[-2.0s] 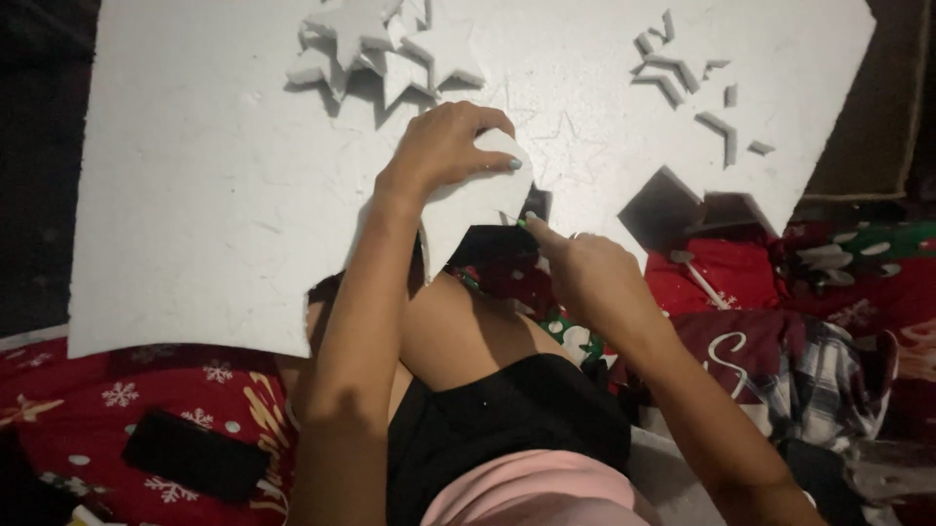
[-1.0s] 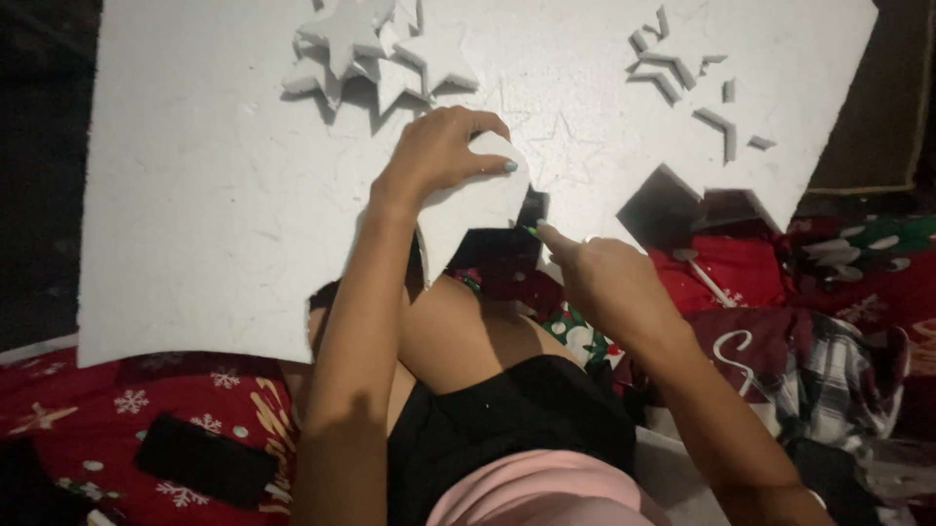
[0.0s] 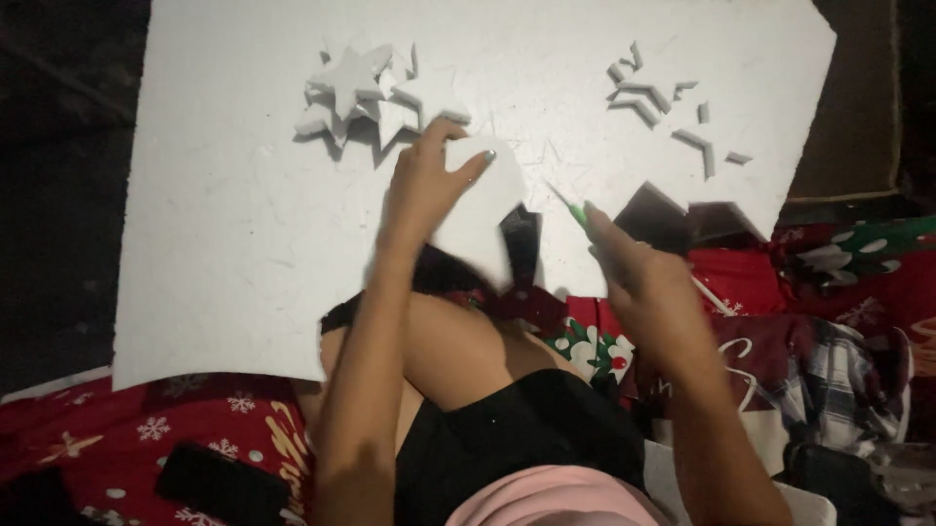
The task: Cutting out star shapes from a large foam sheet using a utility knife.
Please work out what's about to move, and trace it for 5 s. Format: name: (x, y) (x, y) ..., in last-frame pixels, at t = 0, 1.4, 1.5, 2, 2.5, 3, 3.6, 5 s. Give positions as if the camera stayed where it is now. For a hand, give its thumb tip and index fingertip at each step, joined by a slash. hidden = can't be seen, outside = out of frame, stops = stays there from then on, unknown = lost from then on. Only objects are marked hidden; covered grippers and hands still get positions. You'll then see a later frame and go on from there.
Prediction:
green utility knife: (578, 213) (512, 237) (513, 238) (508, 239) (530, 269) (557, 256) (544, 249) (497, 249)
left hand: (491, 160)/(467, 139) (470, 173)/(454, 167) (472, 175)/(455, 166) (472, 174)/(457, 167) (482, 178)/(466, 167) (484, 183)/(466, 175) (494, 173)/(482, 151) (481, 176)/(477, 154)
right hand: (606, 279)/(584, 214) (526, 297)/(515, 239) (529, 297)/(515, 242) (520, 293)/(512, 243) (562, 329)/(541, 271) (560, 270)/(548, 281) (547, 287)/(539, 235) (507, 319)/(501, 251)

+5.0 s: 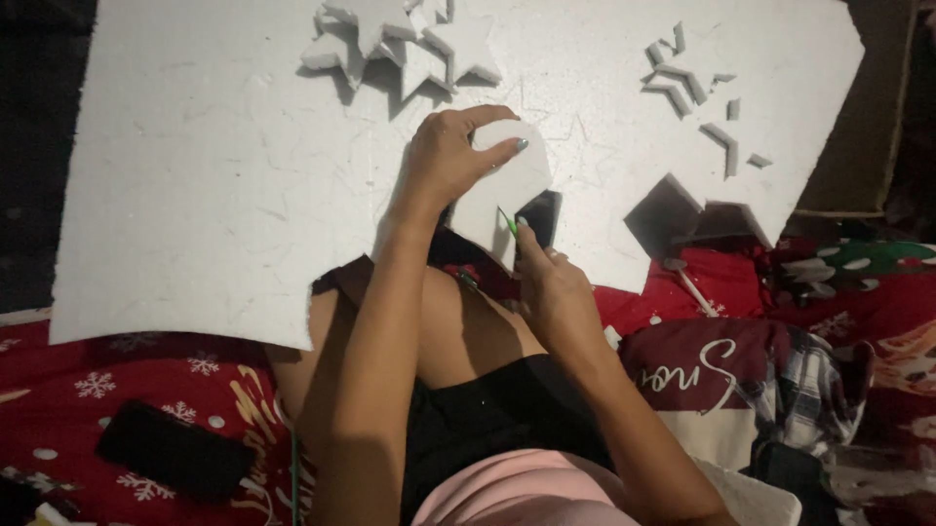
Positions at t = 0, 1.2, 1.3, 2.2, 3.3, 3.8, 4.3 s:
green utility knife: (513, 226) (560, 245) (587, 226) (520, 199) (517, 176) (518, 189) (511, 191)
white foam star piece: (500, 184) (501, 164) (500, 154) (482, 133) (497, 131) stops
left hand: (515, 145)/(512, 118) (503, 119)/(491, 87) (490, 105)/(469, 80) (481, 153)/(440, 147) (490, 150)/(455, 153) stops
right hand: (514, 302)/(519, 229) (576, 307)/(569, 242) (590, 289)/(591, 228) (529, 252)/(529, 198) (526, 225)/(520, 180) (527, 236)/(521, 191) (520, 233)/(512, 189)

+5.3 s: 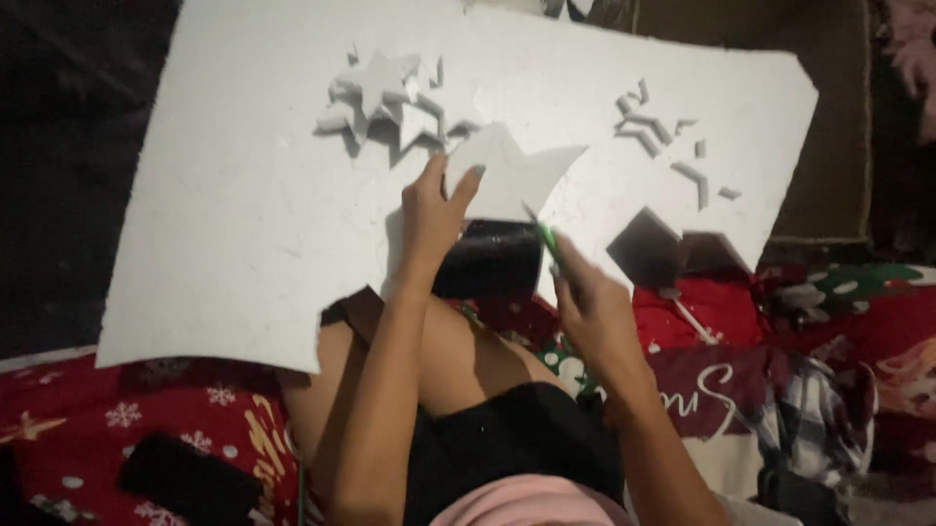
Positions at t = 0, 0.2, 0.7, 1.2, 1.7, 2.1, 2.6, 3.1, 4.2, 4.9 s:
green utility knife: (547, 237) (527, 230) (511, 226) (499, 213) (501, 215) (508, 223) (502, 219) (528, 231) (514, 215) (501, 199)
white foam star piece: (505, 175) (508, 174) (504, 175) (503, 175) (502, 174) (501, 176) (502, 174) (504, 173) (490, 152) (488, 152)
right hand: (556, 278)/(554, 232) (544, 279)/(535, 227) (529, 267)/(517, 226) (521, 258)/(506, 215) (526, 261)/(509, 218) (528, 271)/(513, 227) (521, 262)/(509, 221) (556, 281)/(534, 232) (524, 250)/(523, 211) (511, 242)/(501, 201)

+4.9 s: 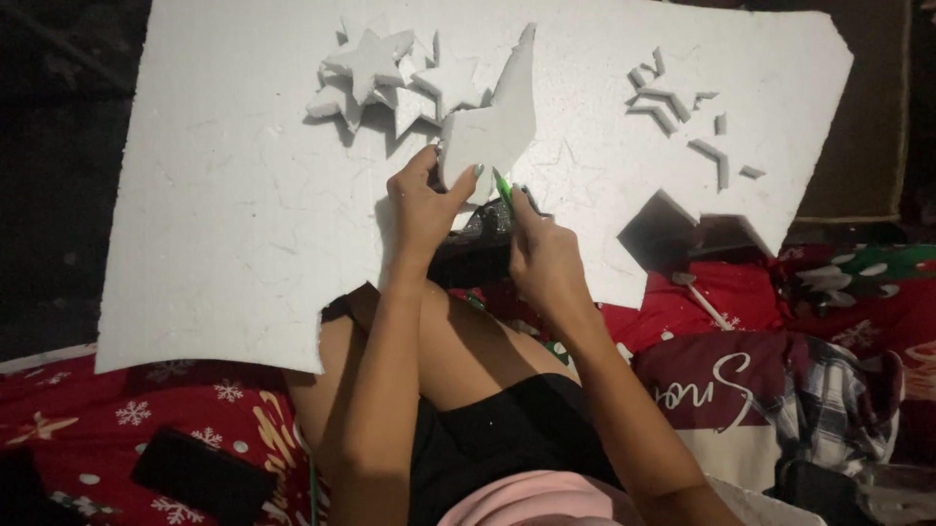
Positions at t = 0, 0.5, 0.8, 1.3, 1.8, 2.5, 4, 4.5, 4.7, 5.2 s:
green utility knife: (503, 187) (504, 191) (499, 188) (501, 207) (504, 218) (515, 218) (499, 211) (499, 217) (504, 222) (504, 224)
white foam star piece: (487, 136) (494, 139) (489, 136) (492, 136) (484, 129) (508, 154) stops
left hand: (482, 172)/(460, 173) (477, 173)/(451, 183) (475, 171)/(449, 179) (476, 170)/(449, 181) (466, 162)/(445, 177) (473, 158)/(453, 192) stops
right hand: (514, 233)/(503, 189) (519, 232)/(506, 192) (519, 232)/(504, 190) (515, 258)/(503, 209) (516, 263)/(507, 220) (531, 275)/(525, 221) (517, 277)/(509, 218) (516, 271)/(507, 221) (518, 285)/(511, 228) (518, 272)/(509, 227)

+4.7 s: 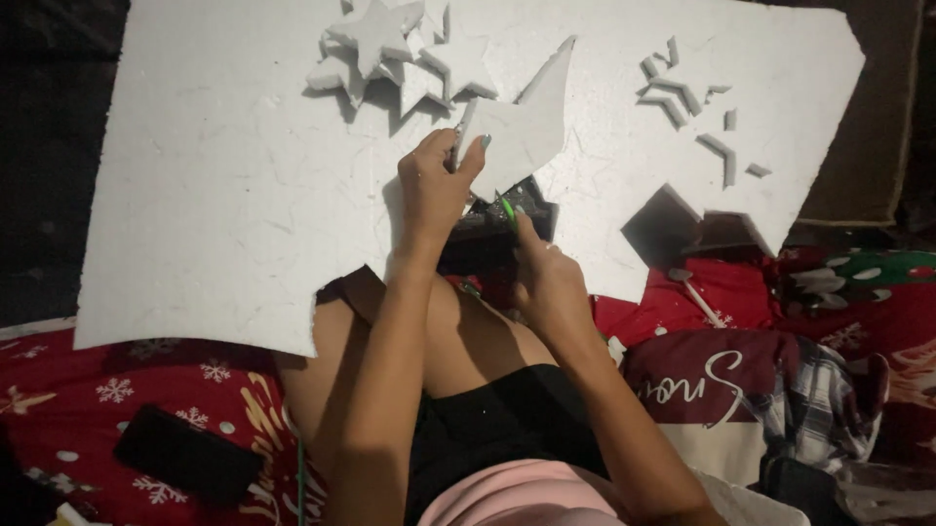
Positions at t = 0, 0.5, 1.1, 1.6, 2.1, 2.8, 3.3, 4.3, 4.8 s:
green utility knife: (507, 209) (514, 214) (590, 226) (635, 150) (598, 197) (583, 189) (571, 186) (552, 213) (580, 225)
white foam star piece: (512, 136) (511, 135) (495, 90) (492, 122) (485, 123) (480, 123) (485, 125) (485, 123) (461, 110)
left hand: (477, 136)/(459, 170) (473, 139)/(454, 172) (464, 127)/(462, 147) (512, 190)/(456, 132) (500, 160)/(444, 140) (493, 170)/(449, 140) (501, 163)/(458, 138) (497, 161)/(451, 136) (483, 148)/(437, 127)
right hand: (519, 274)/(515, 215) (520, 261)/(512, 214) (562, 270)/(557, 220) (551, 188)/(547, 166) (542, 247)/(542, 207) (535, 244)/(533, 198) (536, 245)/(530, 198) (527, 264)/(520, 216) (543, 277)/(534, 222)

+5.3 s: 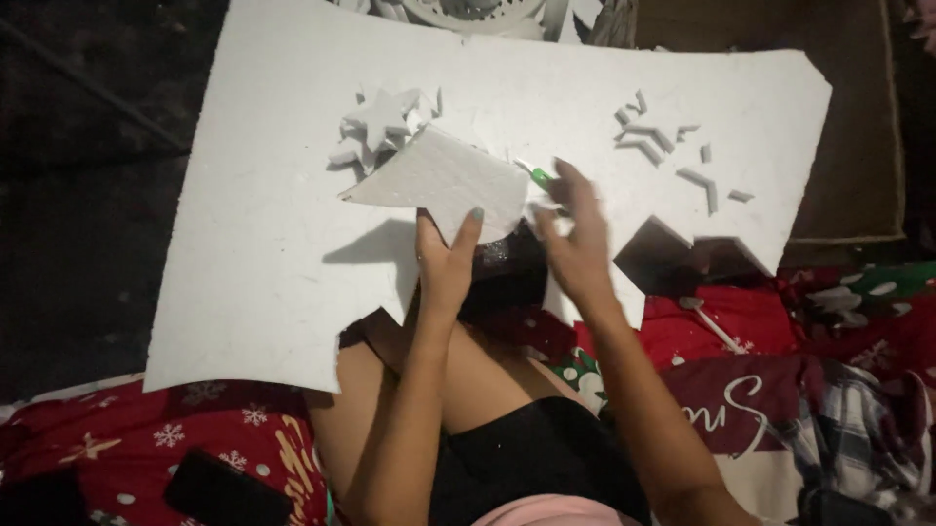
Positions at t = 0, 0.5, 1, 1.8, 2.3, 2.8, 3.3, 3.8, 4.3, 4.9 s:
green utility knife: (544, 180) (522, 196) stops
white foam star piece: (453, 183) (433, 196) (474, 215) (498, 249) (475, 224) (475, 235) (483, 253) (485, 230) (507, 236) (451, 209)
small white foam wedge: hidden (558, 201) (563, 201) (571, 201) (579, 220) (592, 221) (601, 169) (589, 128) stops
long pointed foam offcut: hidden hidden hidden hidden (526, 182) (534, 189) (543, 144) (546, 134) stops
small triangular foam offcut: hidden hidden hidden hidden hidden hidden hidden hidden (471, 229) (385, 228)
left hand: (478, 210)/(450, 197) (465, 218)/(449, 205) (496, 255)/(478, 240) (502, 283)/(490, 222) (496, 227)/(478, 206) (495, 235)/(483, 219) (496, 253)/(466, 224) (457, 225)/(461, 218) (480, 228)/(485, 224) (391, 234)/(370, 219)
right hand: (532, 207)/(559, 159) (544, 215)/(584, 164) (514, 227)/(516, 230) (522, 215)/(515, 204) (515, 206)/(517, 197) (534, 214)/(537, 200) (544, 177)/(550, 165) (583, 151)/(623, 105) (516, 243)/(513, 197) (509, 186)/(517, 152)

